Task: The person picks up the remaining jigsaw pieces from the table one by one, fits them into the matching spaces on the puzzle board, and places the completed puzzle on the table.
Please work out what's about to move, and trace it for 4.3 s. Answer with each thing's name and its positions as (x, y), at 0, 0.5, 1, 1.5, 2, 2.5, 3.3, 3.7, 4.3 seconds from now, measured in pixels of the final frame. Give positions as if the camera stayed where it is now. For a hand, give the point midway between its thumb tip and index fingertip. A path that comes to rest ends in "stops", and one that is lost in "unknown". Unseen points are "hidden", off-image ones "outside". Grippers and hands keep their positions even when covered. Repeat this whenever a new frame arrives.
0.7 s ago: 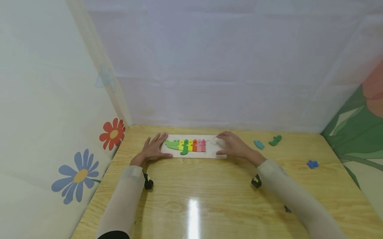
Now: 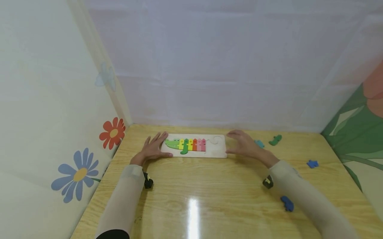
right hand: (220, 143) (229, 143) (239, 142) (249, 142) (256, 142) (262, 142) (266, 140) stops

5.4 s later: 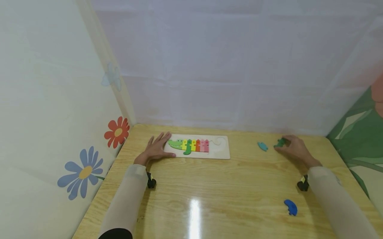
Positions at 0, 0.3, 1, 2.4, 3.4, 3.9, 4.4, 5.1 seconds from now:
dark green crocodile leg puzzle piece: (280, 143) (280, 144) (281, 144) (266, 141) (249, 141) (242, 142) (235, 143) (228, 144)
right hand: (273, 143) (273, 144) (273, 144) (258, 141) (239, 141) (232, 142) (225, 143) (217, 144)

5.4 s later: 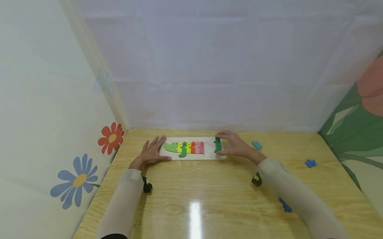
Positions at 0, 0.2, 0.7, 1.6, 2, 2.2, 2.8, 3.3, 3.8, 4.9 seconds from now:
dark green crocodile leg puzzle piece: (218, 145) (217, 146) (213, 147) (208, 148) stops
right hand: (210, 145) (208, 146) (204, 148) (200, 150) stops

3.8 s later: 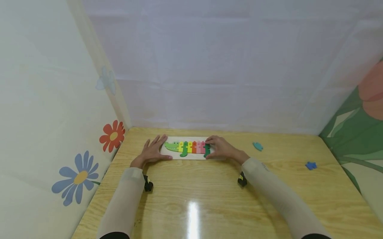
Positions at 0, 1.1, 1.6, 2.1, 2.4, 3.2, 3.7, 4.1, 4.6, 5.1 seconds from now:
right hand: (198, 151) (199, 150) (199, 150) (202, 147) (207, 145) (223, 147) (236, 149) (245, 151) (256, 154) (265, 157)

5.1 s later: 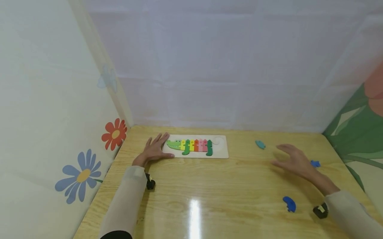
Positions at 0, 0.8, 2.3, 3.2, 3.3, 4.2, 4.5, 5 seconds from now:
right hand: (268, 155) (287, 160) (303, 165) (303, 164) (303, 164) (303, 163) (302, 164) (299, 163)

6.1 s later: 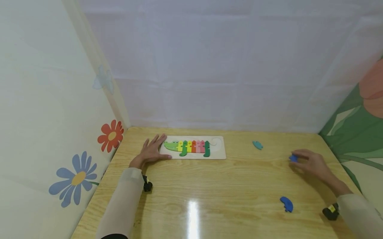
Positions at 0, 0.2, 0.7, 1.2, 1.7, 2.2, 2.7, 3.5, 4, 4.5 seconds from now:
small blue puzzle piece: (294, 158) (291, 157) (285, 155) (280, 153) (273, 152) (269, 151) (263, 151) (256, 149) (250, 149) (246, 148)
right hand: (285, 159) (283, 158) (277, 156) (271, 154) (265, 152) (260, 152) (255, 152) (248, 149) (242, 149) (238, 149)

